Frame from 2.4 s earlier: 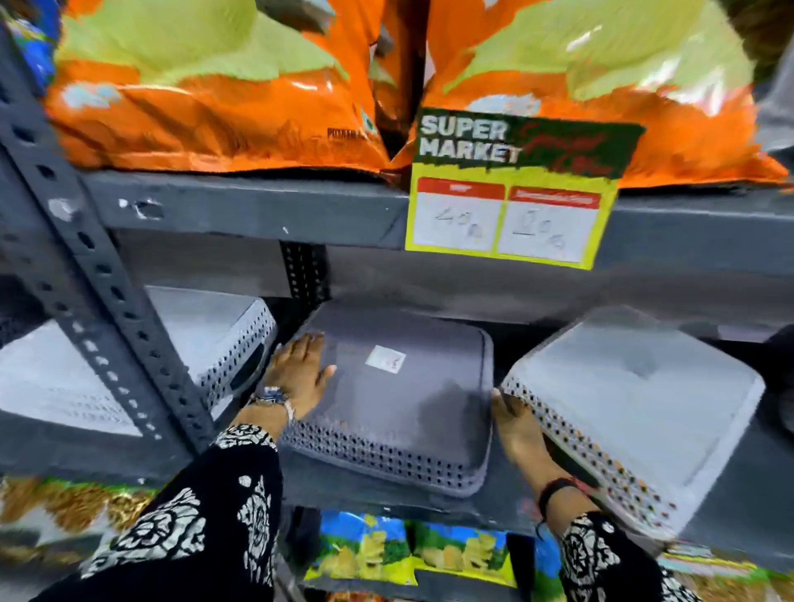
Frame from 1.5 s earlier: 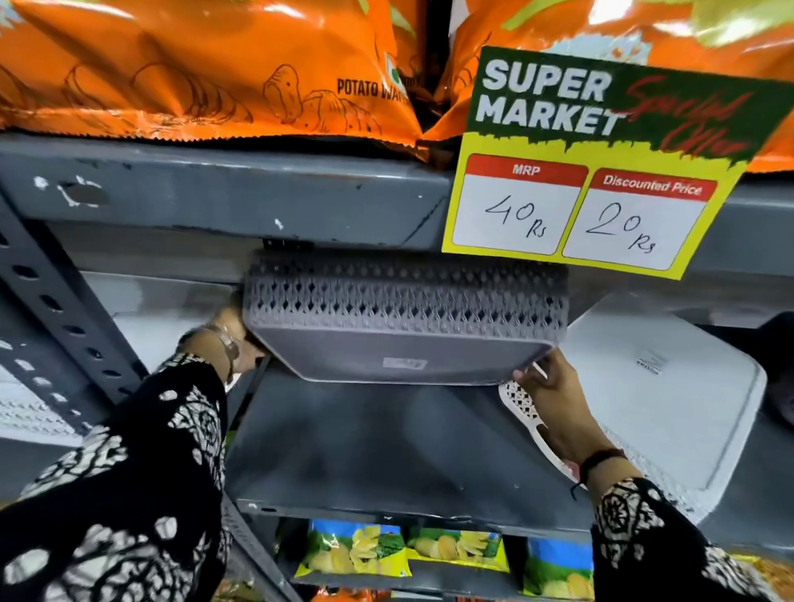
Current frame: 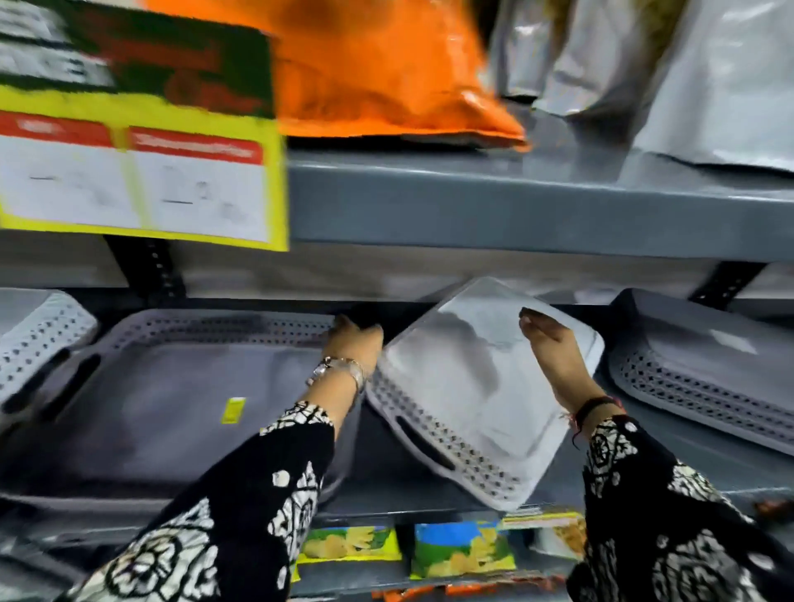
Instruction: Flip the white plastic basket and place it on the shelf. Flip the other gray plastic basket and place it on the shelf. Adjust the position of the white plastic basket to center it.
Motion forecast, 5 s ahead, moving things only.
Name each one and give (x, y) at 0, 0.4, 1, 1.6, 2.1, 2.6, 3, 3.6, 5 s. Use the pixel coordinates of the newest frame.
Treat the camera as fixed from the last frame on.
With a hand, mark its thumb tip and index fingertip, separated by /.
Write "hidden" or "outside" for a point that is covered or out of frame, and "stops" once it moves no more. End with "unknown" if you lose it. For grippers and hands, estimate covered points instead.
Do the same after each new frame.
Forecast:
white plastic basket: (481, 391) (499, 386) (501, 355) (540, 370) (501, 401) stops
gray plastic basket: (717, 366) (717, 366) (717, 366) (717, 366) (717, 366) (717, 366) (698, 376) (691, 339) (702, 393)
left hand: (382, 329)/(348, 324) (408, 384)/(368, 390) (387, 330)/(379, 340) (386, 326)/(417, 332) (389, 364)/(384, 365) (539, 308)/(513, 287) (671, 323)/(631, 310) (643, 303)/(616, 326) (636, 335)/(620, 305)
right hand: (520, 319)/(518, 309) (565, 310)/(558, 317) (600, 289)/(594, 294) (660, 329)/(620, 344) (616, 365)/(589, 360) (742, 334)/(707, 325) outside outside (759, 354)/(752, 332)

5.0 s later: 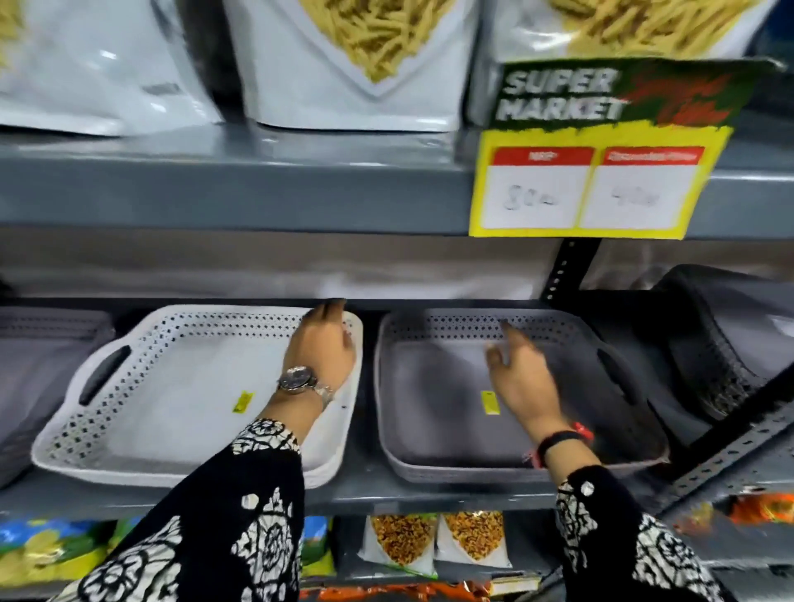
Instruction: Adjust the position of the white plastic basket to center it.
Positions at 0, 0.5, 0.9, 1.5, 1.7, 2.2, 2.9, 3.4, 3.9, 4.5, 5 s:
white plastic basket: (213, 395) (213, 395) (228, 397) (231, 395) (233, 387) (243, 367) (232, 398) stops
left hand: (335, 325)/(338, 294) (96, 369)/(66, 373) (90, 378)/(93, 374) (81, 391)/(101, 349) (86, 380)/(106, 343) (103, 358)/(122, 323) (93, 384)/(102, 360) (80, 393)/(96, 354) (85, 389)/(98, 348) stops
right hand: (490, 346)/(502, 322) (355, 379)/(382, 349) (352, 380)/(364, 358) (360, 387)/(361, 344) (361, 374)/(361, 335) (362, 354)/(362, 318) (357, 384)/(354, 351) stops

